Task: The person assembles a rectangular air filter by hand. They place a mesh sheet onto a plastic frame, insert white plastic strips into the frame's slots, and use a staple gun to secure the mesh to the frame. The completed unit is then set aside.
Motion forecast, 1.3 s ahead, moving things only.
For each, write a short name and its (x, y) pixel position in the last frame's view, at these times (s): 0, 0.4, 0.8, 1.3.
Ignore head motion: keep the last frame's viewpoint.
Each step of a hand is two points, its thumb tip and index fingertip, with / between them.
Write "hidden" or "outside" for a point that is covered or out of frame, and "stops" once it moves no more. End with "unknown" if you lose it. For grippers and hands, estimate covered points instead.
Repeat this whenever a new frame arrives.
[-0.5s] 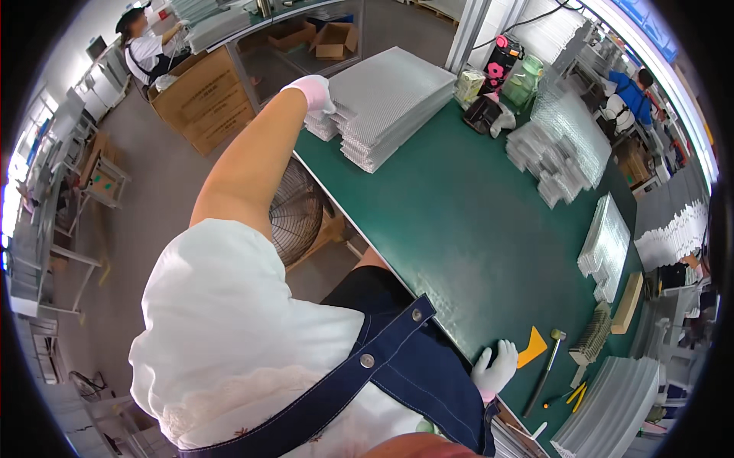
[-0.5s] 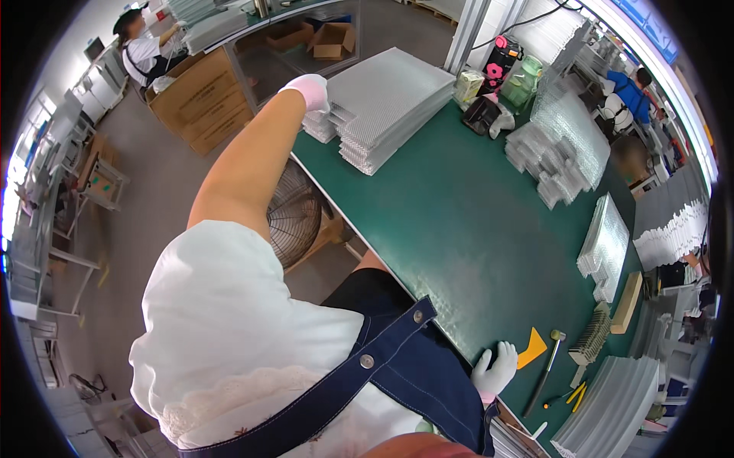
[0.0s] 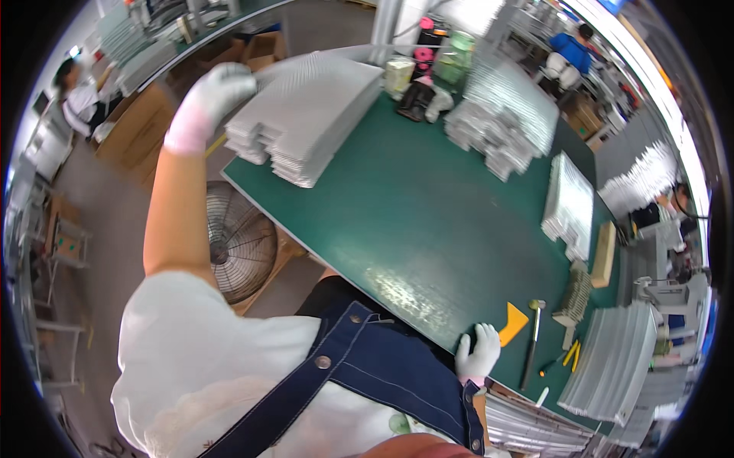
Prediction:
notched gray mesh sheet: (315, 62) (471, 265) (484, 254) (484, 254)
shiny translucent mesh sheet: (508, 103) (508, 103) (508, 103) (548, 93)
left hand: (255, 89)/(260, 72) (437, 287)/(416, 261) (433, 65)/(415, 61) (531, 48)/(517, 41)
right hand: (467, 338)/(479, 327) (462, 317)/(487, 294) (449, 309)/(470, 281) (457, 312)/(480, 287)

